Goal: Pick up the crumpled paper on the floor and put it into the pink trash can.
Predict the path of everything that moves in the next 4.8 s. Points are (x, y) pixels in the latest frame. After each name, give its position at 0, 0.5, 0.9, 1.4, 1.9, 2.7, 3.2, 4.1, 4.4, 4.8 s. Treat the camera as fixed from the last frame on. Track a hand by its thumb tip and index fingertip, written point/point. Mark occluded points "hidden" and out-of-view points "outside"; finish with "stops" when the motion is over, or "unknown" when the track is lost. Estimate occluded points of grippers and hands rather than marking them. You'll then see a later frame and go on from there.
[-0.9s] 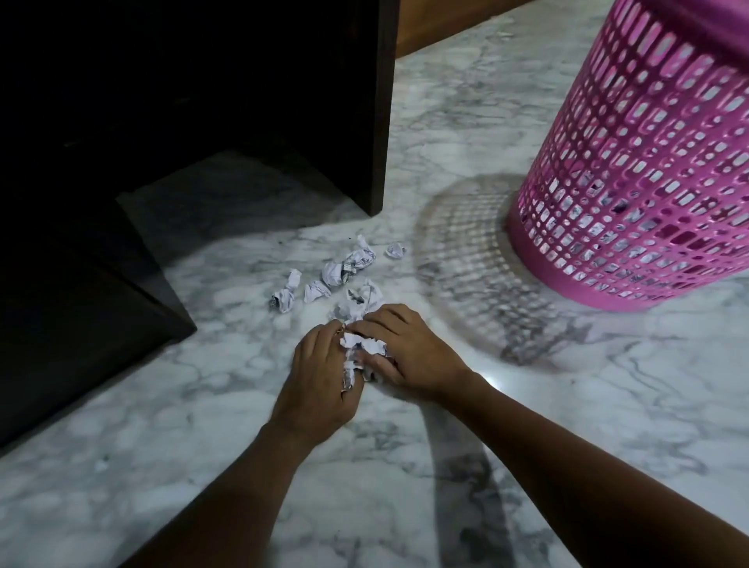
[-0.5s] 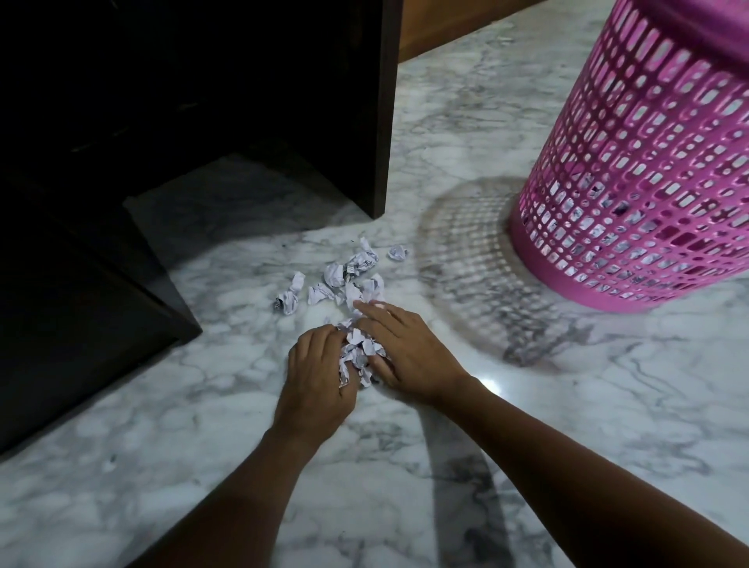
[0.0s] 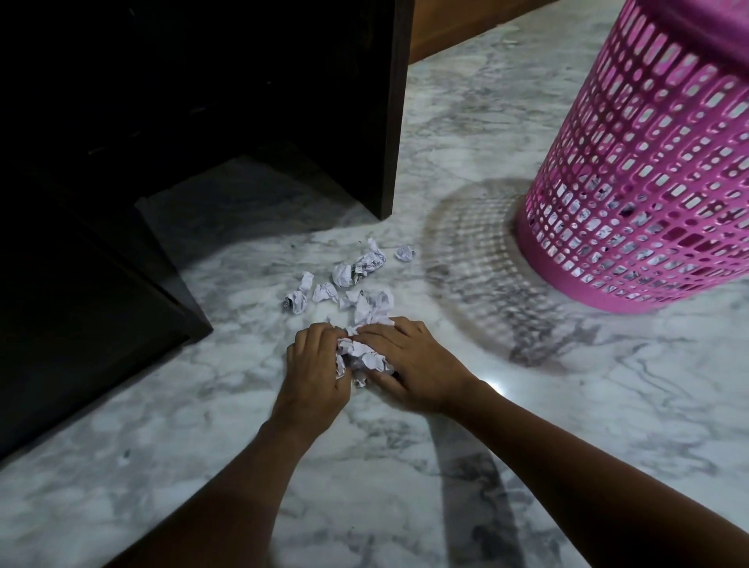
large bunch of crumpled paper: (369, 354) (364, 366) (401, 320) (372, 238) (354, 287) (389, 326) (375, 364) (468, 340) (441, 380) (443, 374)
small bunch of crumpled paper: (339, 363) (332, 353) (293, 309) (330, 299) (328, 313) (326, 357) (333, 398) (363, 325) (364, 335) (373, 339)
left hand: (343, 366)/(346, 340) (336, 365)/(330, 347) (293, 304)/(294, 294) (333, 300)/(326, 283) (334, 310)/(330, 288) (333, 344)/(333, 342) (346, 391)/(341, 373) (366, 313)/(372, 298) (368, 327)/(376, 314) (403, 347)/(381, 322)
right hand: (365, 364)/(357, 334) (355, 385)/(349, 351) (395, 326)/(397, 299) (372, 253)/(367, 236) (345, 295)/(334, 274) (389, 344)/(383, 313) (354, 388)/(361, 341) (457, 350)/(454, 332) (428, 389)/(433, 357) (432, 391)/(433, 357)

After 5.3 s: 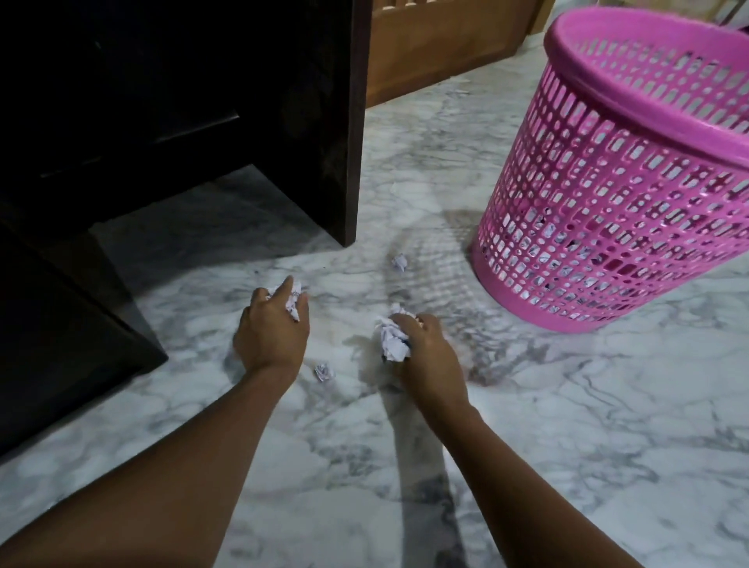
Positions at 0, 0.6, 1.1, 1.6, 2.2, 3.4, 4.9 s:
pink plastic trash can: (614, 176) (614, 176) (614, 176) (614, 176) (614, 176) (648, 185) (317, 257)
large bunch of crumpled paper: (394, 340) (400, 281) (390, 261) (408, 305) (439, 259) hidden hidden
small bunch of crumpled paper: (290, 305) (304, 303) (303, 305) (305, 362) (345, 321) hidden hidden
left hand: (304, 295)/(290, 279) (306, 294)/(301, 289) (311, 296)/(299, 296) (335, 358)/(313, 360) (354, 339)/(352, 328) (580, 84)/(541, 76) outside/(14, 196)
right hand: (394, 349)/(386, 314) (396, 282)/(387, 271) (383, 259)/(385, 252) (401, 324)/(399, 314) (422, 279)/(428, 270) outside (463, 43)/(458, 76)

